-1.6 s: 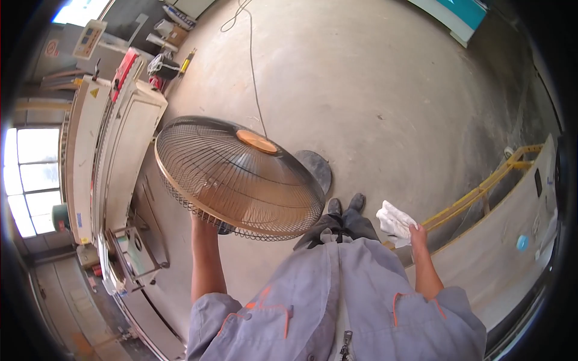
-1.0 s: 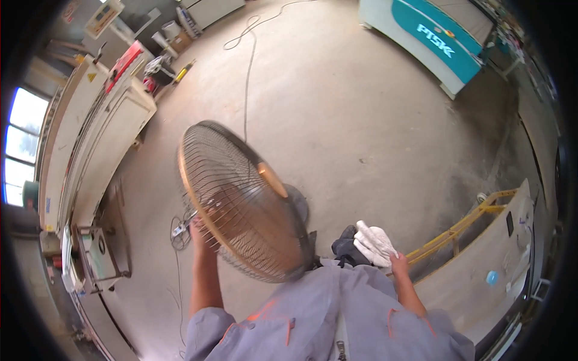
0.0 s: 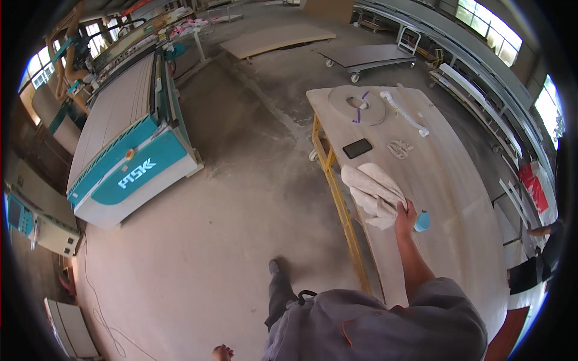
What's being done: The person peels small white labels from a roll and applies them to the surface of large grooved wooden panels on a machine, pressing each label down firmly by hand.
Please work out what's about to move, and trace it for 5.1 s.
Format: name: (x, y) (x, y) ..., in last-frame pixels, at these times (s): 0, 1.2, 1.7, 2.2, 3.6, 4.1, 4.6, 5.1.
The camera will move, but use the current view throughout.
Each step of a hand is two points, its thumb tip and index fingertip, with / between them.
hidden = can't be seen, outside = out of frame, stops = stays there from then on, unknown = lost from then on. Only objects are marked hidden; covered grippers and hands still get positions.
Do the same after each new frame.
white cloth: (375, 193) hidden (386, 135) hidden hidden hidden hidden hidden
long strip of labels: (404, 113) (404, 113) (404, 113) (346, 49) (208, 29) (195, 26) (183, 31) (182, 29)
left hand: (220, 344)/(223, 347) (228, 166)/(228, 169) (242, 100)/(242, 101) (239, 92)/(239, 93) (207, 29)/(209, 31) (193, 24)/(194, 24) (176, 26)/(176, 27) (178, 27)/(177, 28)
right hand: (400, 203)/(402, 197) (355, 103)/(356, 104) (385, 96)/(388, 101) (336, 53)/(336, 55) (213, 27)/(211, 29) (200, 30)/(200, 31) (202, 34)/(202, 34) (204, 28)/(203, 28)

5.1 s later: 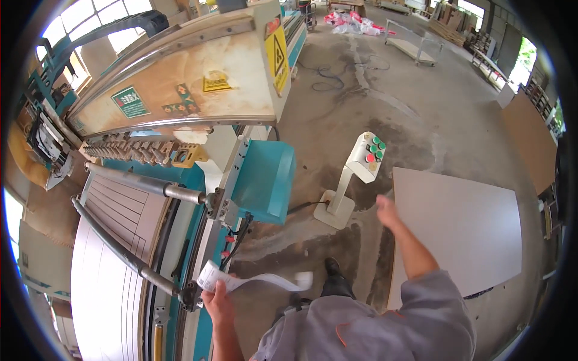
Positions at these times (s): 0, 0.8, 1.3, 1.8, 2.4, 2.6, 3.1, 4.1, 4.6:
long strip of labels: (253, 279) (256, 252) (232, 276) (212, 331) (200, 337) (177, 313) (144, 274) (126, 281) (128, 274)
left hand: (220, 281)/(222, 273) (253, 257)/(252, 255) (242, 291)/(223, 280) (234, 340)/(209, 328) (196, 339)/(196, 333) (172, 319)/(172, 314) (139, 275)/(142, 274) (113, 282)/(114, 280) (116, 272)/(118, 271)
right hand: (381, 209)/(377, 200) (391, 176)/(393, 176) (306, 246)/(301, 242) (217, 327)/(208, 321) (177, 327)/(165, 317) (168, 312)/(155, 308) (133, 268)/(131, 268) (129, 197)/(132, 198) (137, 202)/(139, 202)

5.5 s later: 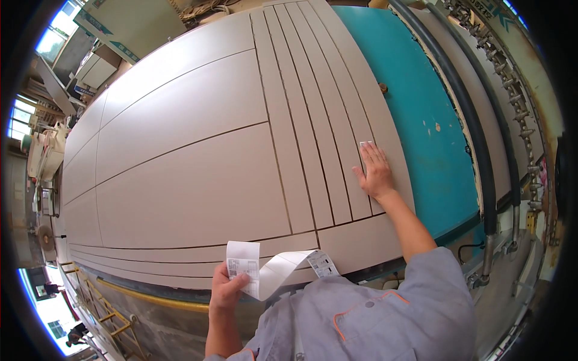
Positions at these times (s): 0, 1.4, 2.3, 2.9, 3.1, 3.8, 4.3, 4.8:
long strip of labels: (262, 273) (295, 260) (288, 258) (280, 252) (278, 252) (278, 257) (278, 251) (274, 240)
small white label: hidden hidden (307, 173) (348, 119) (340, 143) (343, 152) (346, 155) (343, 158)
left hand: (246, 276)/(248, 263) (294, 254)/(300, 247) (283, 276)/(291, 262) (276, 266)/(278, 254) (274, 266)/(277, 254) (273, 268)/(276, 256) (272, 258)/(276, 245) (277, 251)/(279, 240)
right hand: (358, 163)/(364, 149) (304, 251)/(298, 241) (320, 165)/(320, 168) (360, 121)/(363, 123) (349, 149)/(351, 146) (349, 161)/(350, 158) (342, 187)/(348, 162) (288, 255)/(290, 249)

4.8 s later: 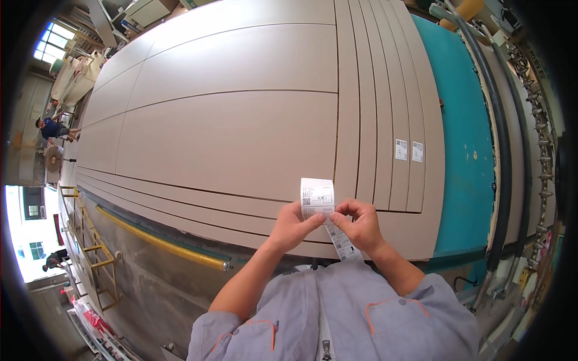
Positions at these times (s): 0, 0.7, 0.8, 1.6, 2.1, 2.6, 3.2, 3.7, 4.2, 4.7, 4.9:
long strip of labels: (321, 204) (330, 225) (331, 225) (318, 224) (315, 227) (315, 219) (324, 215) (323, 224) (320, 229) (310, 228) (309, 225)
small white label: hidden (326, 206) (331, 203) (382, 151) stops
small white label: hidden hidden hidden hidden hidden hidden hidden (323, 202) (366, 131) (365, 140) (366, 142)
left hand: (321, 215)/(324, 205) (329, 228)/(332, 219) (330, 231)/(334, 218) (311, 234)/(314, 218) (310, 234)/(313, 218) (314, 225)/(317, 209) (321, 223)/(327, 214) (325, 228)/(331, 222) (317, 237)/(327, 221) (310, 234)/(315, 221) (309, 234)/(315, 222)
right hand: (331, 222)/(332, 217) (337, 211)/(335, 205) (344, 200)/(342, 198) (385, 154)/(384, 152) (375, 167)/(379, 150) (359, 205)/(364, 192) (335, 219)/(330, 200) (335, 209)/(334, 205) (380, 138)/(381, 132) (368, 150)/(368, 143) (366, 153)/(366, 144)

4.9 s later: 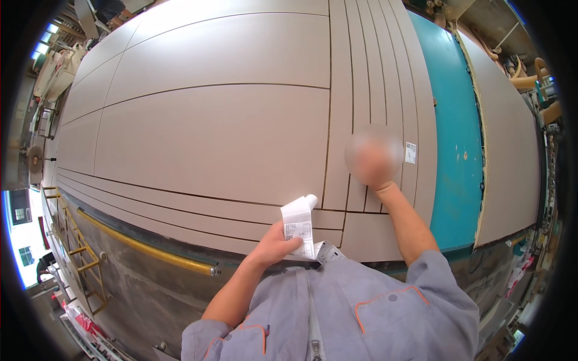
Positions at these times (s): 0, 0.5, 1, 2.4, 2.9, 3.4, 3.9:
long strip of labels: (301, 230) (300, 232) (305, 223) (322, 235) (314, 232) (312, 229) (310, 233)
small white label: hidden hidden hidden (314, 213) (344, 120) (334, 128) (337, 134)
left hand: (301, 241)/(307, 226) (301, 241)/(305, 223) (304, 230)/(308, 214) (318, 231)/(325, 218) (308, 240)/(317, 222) (303, 238)/(312, 221) (299, 244)/(307, 226)
right hand: (360, 154)/(360, 144) (354, 164)/(356, 146) (337, 203)/(342, 186) (328, 207)/(327, 205) (350, 125)/(355, 127) (337, 135)/(342, 133) (327, 156)/(334, 129)

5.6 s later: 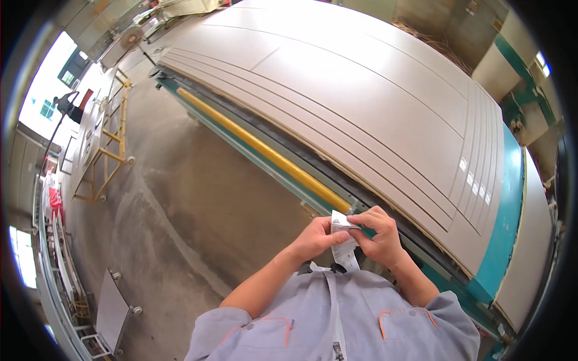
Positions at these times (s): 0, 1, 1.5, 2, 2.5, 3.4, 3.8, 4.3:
long strip of labels: (343, 239) (313, 199) (302, 179) (299, 179) (304, 177) (325, 164) (324, 180) (318, 180)
small white label: (344, 225) (333, 115) (362, 138) (358, 140) (356, 141) (361, 138) stops
small white label: hidden hidden hidden hidden hidden hidden (321, 167) (367, 130)
left hand: (348, 236)/(354, 228) (302, 200)/(309, 194) (289, 181)/(298, 174) (287, 185)/(295, 177) (295, 180)/(302, 173) (319, 172)/(323, 172) (324, 176)/(327, 178) (311, 185)/(314, 184)
right hand: (354, 232)/(353, 219) (339, 123)/(341, 123) (370, 151)/(372, 149) (365, 154)/(365, 154) (347, 172)/(357, 151) (338, 169)/(340, 155) (333, 172)/(332, 167) (377, 133)/(378, 133)

